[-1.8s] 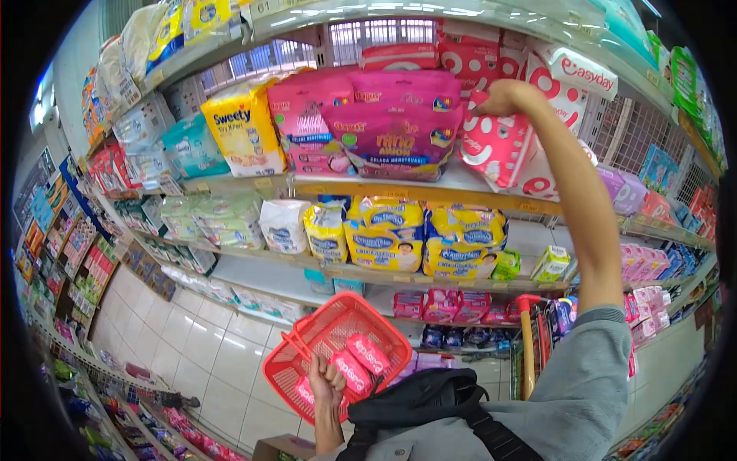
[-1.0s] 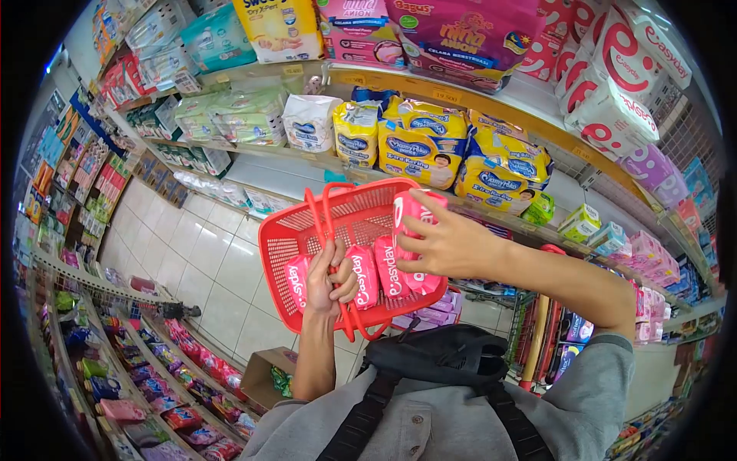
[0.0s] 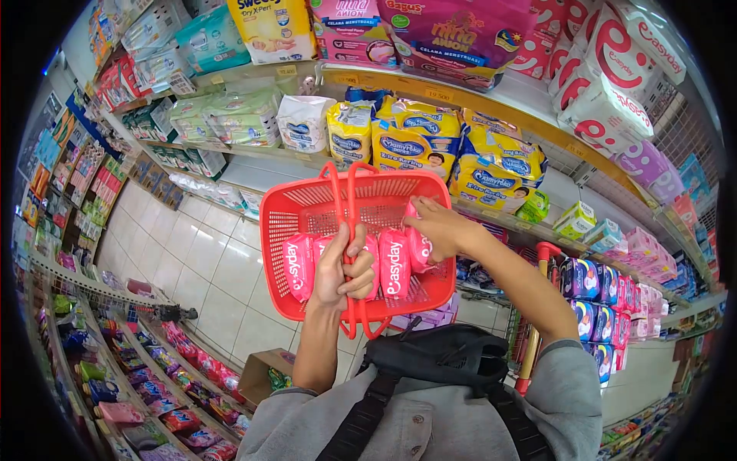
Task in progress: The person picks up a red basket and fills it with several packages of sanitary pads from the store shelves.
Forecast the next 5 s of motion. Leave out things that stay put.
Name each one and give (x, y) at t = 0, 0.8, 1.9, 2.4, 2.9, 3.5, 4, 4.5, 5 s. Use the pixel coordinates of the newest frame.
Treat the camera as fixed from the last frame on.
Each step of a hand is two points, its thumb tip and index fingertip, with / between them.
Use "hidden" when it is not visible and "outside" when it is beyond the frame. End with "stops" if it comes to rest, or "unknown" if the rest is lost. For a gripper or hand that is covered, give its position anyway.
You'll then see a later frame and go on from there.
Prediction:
red shopping basket: (355, 245) (354, 246) (380, 228) (362, 247) (330, 309) (325, 326) (330, 324) (336, 315) (339, 269)
pink Easyday pad pack: (423, 240) (409, 270) (437, 252) (419, 242) (363, 302) (362, 307) (362, 311) (373, 306) (392, 271)
white Easyday pad pack: (605, 114) (605, 114) (605, 114) (605, 114) (605, 114) (607, 114) (611, 113) (605, 154) (438, 224)
left hand: (337, 222)/(348, 250) (358, 211)/(363, 241) (340, 214)/(350, 243) (311, 226)/(326, 247) (310, 272)/(320, 285) (319, 263)/(328, 276) (314, 291)/(322, 305) (309, 294)/(319, 307) (316, 258)/(329, 270)
right hand: (437, 260)/(408, 218) (411, 276)/(397, 238) (387, 245)/(396, 216) (434, 223)/(424, 192) (630, 89)/(629, 80) (620, 137)/(630, 92) (627, 132)/(632, 86) (629, 176)/(637, 124) (464, 239)/(458, 188)

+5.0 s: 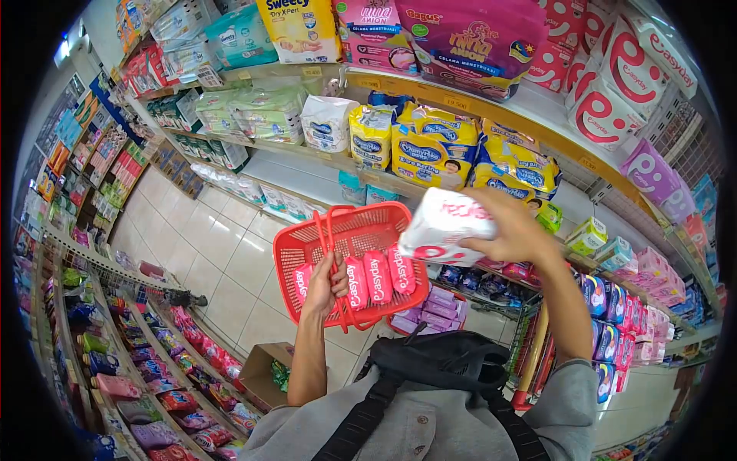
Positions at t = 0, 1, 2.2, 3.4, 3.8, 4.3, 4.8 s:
red shopping basket: (349, 264) (368, 249) (360, 294) (370, 287) stops
pink Easyday pad pack: (401, 271) (425, 270) (411, 297) (420, 296) stops
white Easyday pad pack: (447, 227) (397, 227) (382, 271) (392, 269) (394, 267) stops
white Easyday pad pack: (668, 58) (668, 58) (667, 57) (652, 39) (632, 24) (612, 22) (562, 74)
left hand: (328, 251)/(339, 264) (356, 247)/(369, 268) (337, 271)/(345, 284) (346, 271)/(353, 284) stops
right hand: (470, 242)/(468, 193) (419, 236)/(406, 217) unknown

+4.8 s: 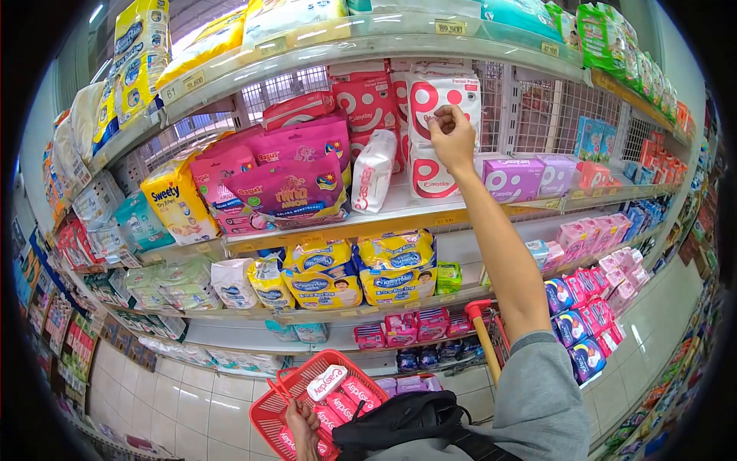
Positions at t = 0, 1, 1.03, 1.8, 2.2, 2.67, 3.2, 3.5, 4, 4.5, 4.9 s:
red shopping basket: (317, 406) hidden hidden (300, 405) (282, 395) (284, 395) (294, 396) (291, 393) (309, 397) (308, 425) (312, 422)
pink Easyday pad pack: (360, 394) hidden hidden (341, 391) (335, 393) (328, 395) (341, 398) (337, 402) (355, 390) (349, 409) (349, 405)
white Easyday pad pack: (327, 381) hidden hidden (309, 376) (292, 364) (305, 366) (319, 368) (321, 367) (316, 374) (317, 401) (314, 399)
white Easyday pad pack: (374, 171) (375, 172) (374, 173) (422, 226) (345, 367) (283, 379) (280, 381) (286, 374) (281, 392) (283, 428) (286, 431)
right hand: (431, 119)/(437, 115) (369, 175)/(389, 148) (370, 175)/(388, 149) (473, 243)/(486, 211) (365, 334)/(360, 333) (307, 355)/(302, 359) (303, 380)/(299, 370) (304, 382)/(294, 367) (323, 376)/(318, 369) (463, 133)/(484, 116) (461, 122)/(478, 105)

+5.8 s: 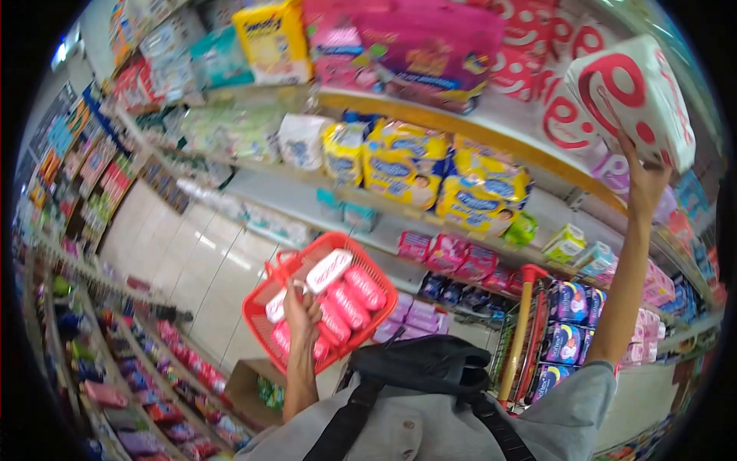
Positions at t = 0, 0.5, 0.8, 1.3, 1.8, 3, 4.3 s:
red shopping basket: (320, 302) (320, 279) (317, 277) (301, 270) (303, 271) (325, 300) (322, 306)
pink Easyday pad pack: (365, 288) (371, 268) (372, 266) (354, 263) (355, 265) (371, 284) (368, 282)
white Easyday pad pack: (329, 270) (330, 244) (331, 244) (317, 231) (317, 235) (326, 270) (319, 269)
white Easyday pad pack: (283, 303) (280, 276) (283, 272) (275, 256) (276, 262) (290, 303) (287, 308)
white Easyday pad pack: (633, 104) (389, 222) (374, 213) (362, 218) (355, 219) (345, 247) (340, 245)
white Easyday pad pack: (572, 121) (572, 121) (572, 121) (572, 121) (572, 121) (576, 119) (504, 172)
left hand: (288, 281)/(302, 294) (291, 252)/(303, 264) (301, 240)/(311, 253) (300, 229)/(311, 243) (294, 233)/(305, 243) (292, 263)/(303, 271) (285, 269)/(302, 277)
right hand: (619, 142)/(641, 124) (398, 250)/(414, 211) (369, 244)/(395, 217) (357, 247)/(386, 225) (353, 245)/(384, 226) (599, 115)/(610, 103) (530, 208)/(543, 142)

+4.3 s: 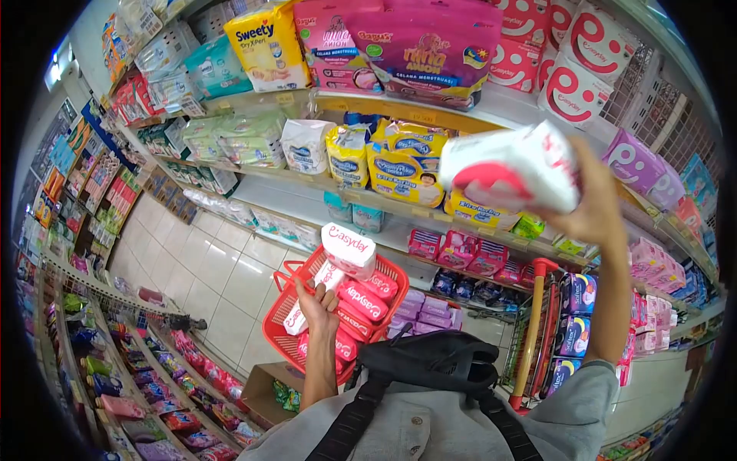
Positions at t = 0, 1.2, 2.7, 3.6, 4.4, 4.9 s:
red shopping basket: (334, 311) (336, 305) (343, 302) (363, 299) (355, 304) (337, 307)
pink Easyday pad pack: (379, 285) hidden hidden (415, 289) (410, 308) (392, 318)
white Easyday pad pack: (329, 274) (340, 260) (341, 270) (369, 264) (366, 264) hidden
white Easyday pad pack: (299, 315) (307, 299) (309, 299) (328, 290) (322, 287) (301, 289)
white Easyday pad pack: (349, 249) (361, 235) (354, 248) (394, 249) (402, 253) (399, 264)
white Easyday pad pack: (510, 168) (406, 260) (399, 275) (458, 244) (379, 301) (338, 270)
left hand: (295, 277)/(313, 283) (318, 266)/(336, 277) (320, 268)/(335, 279) (343, 261)/(357, 272) (367, 269)/(366, 274) (349, 269)/(352, 267)
right hand: (538, 207)/(549, 138) (407, 253)/(423, 231) (401, 278)/(412, 250) (462, 256)/(486, 224) (373, 303)/(376, 288) (365, 288)/(353, 265)

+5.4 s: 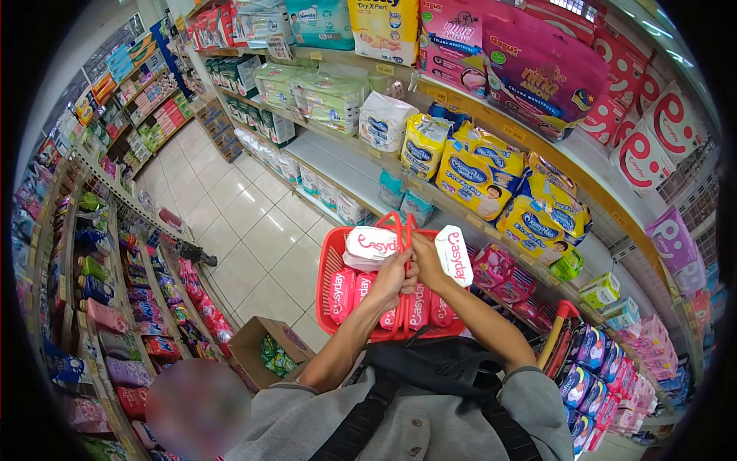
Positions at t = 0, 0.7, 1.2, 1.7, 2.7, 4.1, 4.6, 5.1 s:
red shopping basket: (390, 285) (376, 280) (383, 283) (391, 283) (391, 276) (397, 286) (404, 287) (403, 269)
pink Easyday pad pack: (441, 308) (427, 303) (433, 301) (440, 298) hidden (444, 295) (453, 297) (445, 264)
white Easyday pad pack: hidden hidden hidden (411, 258) (428, 245) (434, 264) (436, 265) (420, 236)
white Easyday pad pack: (454, 257) (440, 252) (450, 256) (441, 247) (427, 285) (367, 266) (361, 273) (346, 258)
white Easyday pad pack: (374, 248) (355, 248) (350, 245) (350, 252) (357, 237) (368, 232) (365, 239) (335, 223)
left hand: (409, 250)/(413, 259) (400, 243)/(406, 250) (409, 245)/(413, 253) (399, 244)/(405, 251) (410, 236)/(414, 241) (422, 244)/(421, 252) (414, 237)/(418, 250) (366, 192)/(384, 216)
right hand: (403, 256)/(401, 231) (397, 247)/(381, 237) (369, 253)/(374, 224) (428, 256)/(448, 235) (437, 280)/(441, 257) (395, 274)/(395, 263) (390, 282)/(397, 263) (428, 280)/(434, 258)

